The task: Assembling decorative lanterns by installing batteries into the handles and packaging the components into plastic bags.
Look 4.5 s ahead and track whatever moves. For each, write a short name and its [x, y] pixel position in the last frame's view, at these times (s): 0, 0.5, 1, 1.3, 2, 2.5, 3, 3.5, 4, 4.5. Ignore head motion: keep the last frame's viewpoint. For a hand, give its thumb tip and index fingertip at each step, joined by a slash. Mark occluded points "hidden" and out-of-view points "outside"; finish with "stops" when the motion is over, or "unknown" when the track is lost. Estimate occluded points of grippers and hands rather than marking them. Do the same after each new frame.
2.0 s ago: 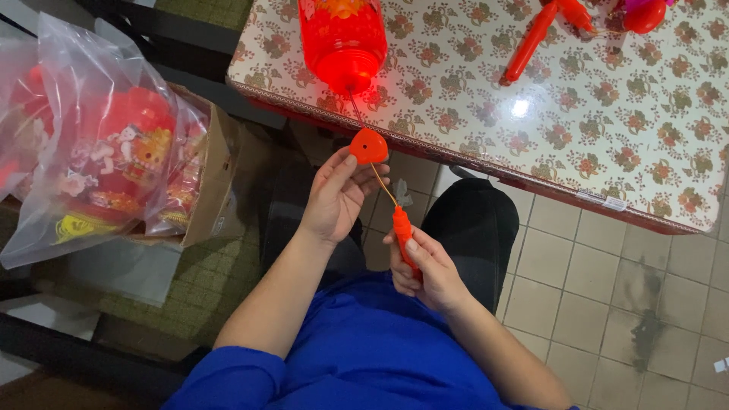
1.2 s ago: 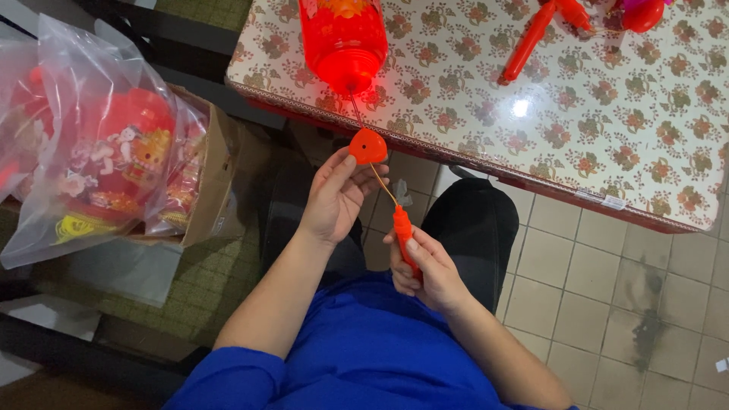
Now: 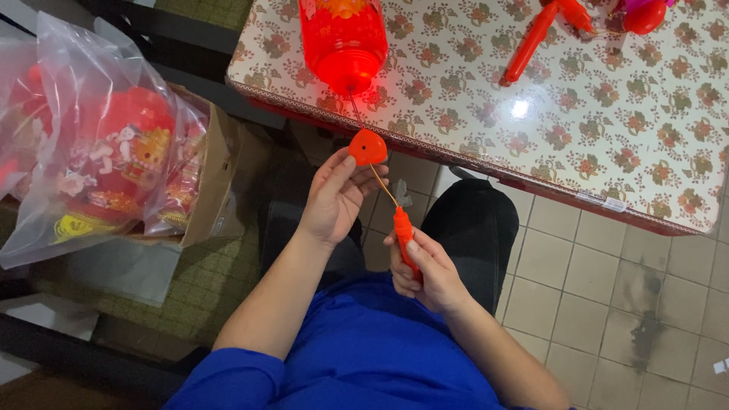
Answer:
red heart-shaped connector with cord and cap: [368, 148] [368, 147] [368, 146] [368, 146] [376, 143] [377, 122] [376, 153] [362, 169] [353, 177] [356, 177]
red lantern handle tube: [407, 243] [406, 241] [407, 241] [407, 241] [419, 240] [431, 223] [406, 266] [398, 289] [393, 287] [397, 280]
left hand: [352, 160]/[363, 148] [352, 158]/[363, 147] [352, 156]/[364, 146] [352, 157]/[364, 146] [360, 150]/[371, 137] [367, 132]/[370, 113] [365, 157]/[368, 140] [346, 176]/[356, 157] [338, 184]/[347, 166] [349, 196]/[352, 166]
right hand: [409, 245]/[385, 242] [409, 243]/[384, 241] [408, 242]/[385, 241] [409, 243]/[385, 241] [421, 237]/[396, 241] [430, 214]/[404, 230] [411, 255]/[383, 263] [399, 277]/[370, 280] [396, 276]/[366, 280] [399, 270]/[370, 275]

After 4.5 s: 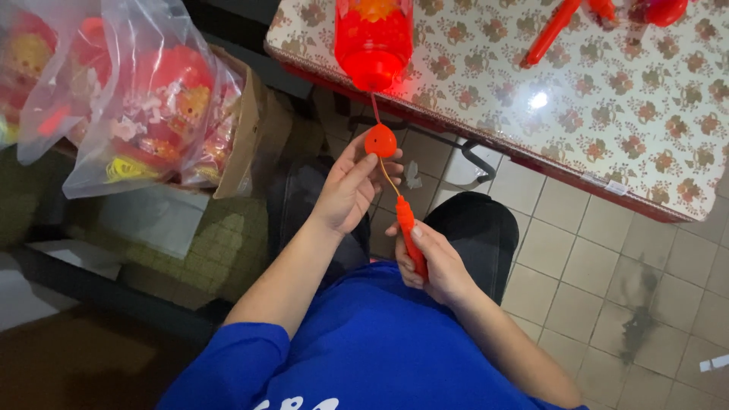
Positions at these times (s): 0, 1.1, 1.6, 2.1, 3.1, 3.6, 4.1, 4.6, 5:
red heart-shaped connector with cord and cap: [380, 141] [383, 139] [382, 140] [382, 141] [382, 140] [386, 144] [374, 143] [380, 138] [402, 119]
red lantern handle tube: [411, 236] [418, 235] [417, 236] [417, 236] [417, 236] [419, 231] [419, 218] [437, 187] [466, 158]
left hand: [374, 158]/[378, 131] [376, 153]/[382, 129] [374, 154]/[380, 130] [374, 155]/[380, 130] [373, 154]/[379, 130] [386, 174]/[399, 153] [412, 191]/[418, 178] [435, 166]/[433, 157] [461, 142]/[469, 119]
right hand: [414, 227]/[387, 231] [422, 227]/[393, 230] [420, 228]/[393, 230] [422, 229]/[392, 231] [424, 226]/[393, 234] [424, 223]/[398, 232] [426, 213]/[401, 223] [431, 198]/[427, 182] [476, 164]/[449, 156]

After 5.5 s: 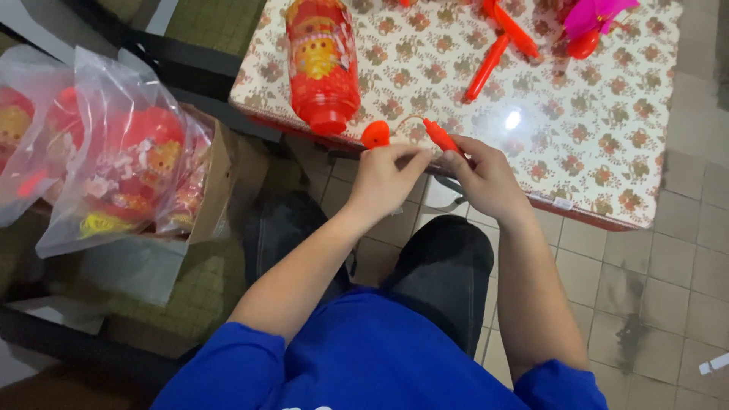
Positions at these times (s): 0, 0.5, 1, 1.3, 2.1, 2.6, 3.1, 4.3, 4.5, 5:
red lantern handle tube: [447, 143] [452, 140] [445, 125] [443, 121] [448, 125] [445, 127] [441, 126] [396, 236] [392, 240] [403, 232]
left hand: [432, 149]/[427, 149] [437, 140]/[435, 127] [427, 120]/[421, 103] [423, 117]/[422, 100] [421, 126]/[420, 108] [413, 114]/[423, 102] [416, 117]/[423, 102] [360, 201]/[391, 205] [366, 222]/[386, 221] [365, 233]/[376, 226]
right hand: [442, 149]/[435, 136] [443, 144]/[441, 134] [432, 133]/[440, 113] [442, 125]/[442, 120] [439, 129]/[447, 119] [446, 125]/[447, 117] [444, 123]/[445, 113] [386, 240]/[387, 227] [384, 245]/[382, 234] [394, 238]/[395, 225]

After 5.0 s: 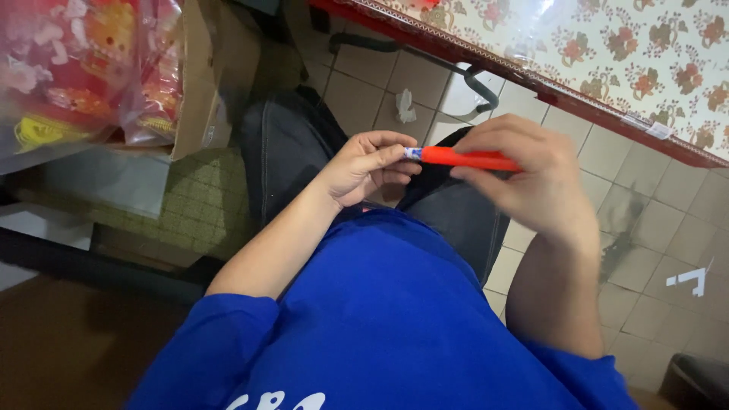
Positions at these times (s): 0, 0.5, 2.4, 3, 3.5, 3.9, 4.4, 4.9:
red heart-shaped connector with cord and cap: outside outside hidden hidden [428, 19] [399, 33] [393, 34] [402, 34]
red lantern handle tube: [469, 159] [571, 17] hidden [576, 52] [490, 121] [458, 136] [455, 136] [443, 143]
blue and white battery: [412, 153] [417, 104] outside outside stops
left hand: [401, 151]/[415, 143] [397, 108]/[407, 90] outside outside [479, 58]/[490, 45] [448, 80]/[428, 71] [443, 84]/[442, 66] [437, 103]/[443, 77]
right hand: [454, 167]/[460, 149] [570, 14]/[578, 3] outside [569, 58]/[578, 44] [479, 131]/[493, 118] [452, 148]/[467, 136] [449, 148]/[469, 141] [464, 146]/[434, 175]

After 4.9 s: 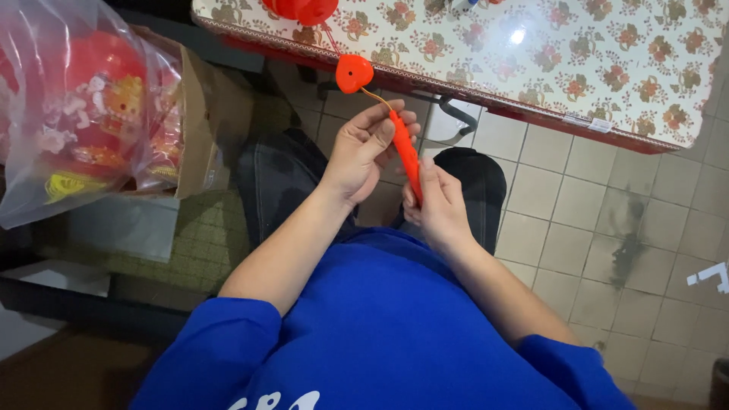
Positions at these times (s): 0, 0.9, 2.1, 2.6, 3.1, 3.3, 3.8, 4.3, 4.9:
red heart-shaped connector with cord and cap: [354, 73] [347, 74] [351, 73] [347, 75] [350, 77] [349, 77] [347, 79] [376, 53] [376, 53]
red lantern handle tube: [407, 157] [399, 162] [404, 160] [398, 161] [401, 158] [396, 160] [401, 139] [461, 50] [459, 45]
clear plastic bag: [121, 230] [121, 230] [121, 230] [121, 230] [121, 230] [121, 230] [121, 230] [121, 230] [140, 220]
left hand: [395, 124]/[398, 103] [383, 128]/[391, 110] [389, 135]/[394, 118] [383, 135]/[390, 123] [388, 138]/[394, 124] [384, 137]/[395, 126] [389, 127]/[397, 109] [222, 232]/[223, 237] [192, 248]/[185, 236]
right hand: [424, 157]/[403, 186] [409, 166]/[394, 194] [403, 175]/[402, 175] [393, 181]/[401, 174] [403, 177]/[394, 167] [411, 171]/[389, 184] [419, 150]/[399, 148] [465, 63]/[460, 44] [462, 57]/[467, 27]

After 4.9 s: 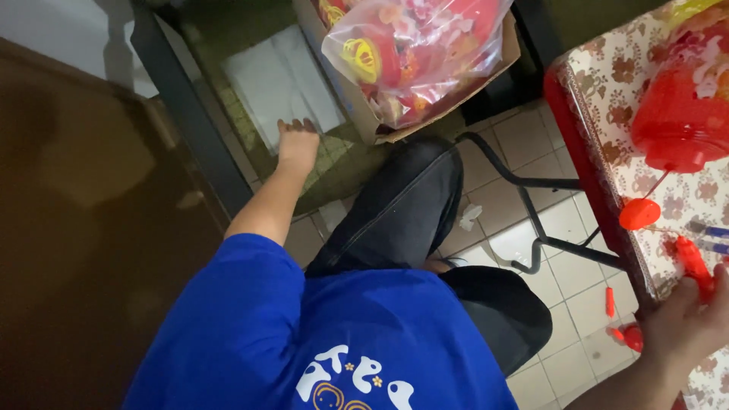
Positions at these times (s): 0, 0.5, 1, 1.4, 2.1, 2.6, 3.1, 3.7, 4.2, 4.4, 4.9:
clear plastic bag: [282, 87] [294, 109] [363, 143] [466, 242] [468, 259] [589, 333] [619, 328] [542, 300] [574, 287] [543, 281] [543, 293]
left hand: [300, 149]/[304, 135] [276, 134]/[301, 132] [355, 136]/[347, 142] [576, 237]/[546, 253] [524, 200]/[525, 197] [514, 215]/[524, 200] [572, 266]/[563, 258] [550, 292]/[535, 283] [715, 379]/[690, 402] [662, 342]/[665, 347] [589, 269]/[594, 259]
right hand: [696, 279]/[722, 267] [693, 282]/[703, 290] outside [512, 270]/[569, 229] [567, 302]/[554, 290] outside [626, 389]/[613, 382] [562, 316]/[561, 332] [617, 323]/[612, 346] [579, 311]/[568, 328] [628, 336]/[624, 316]

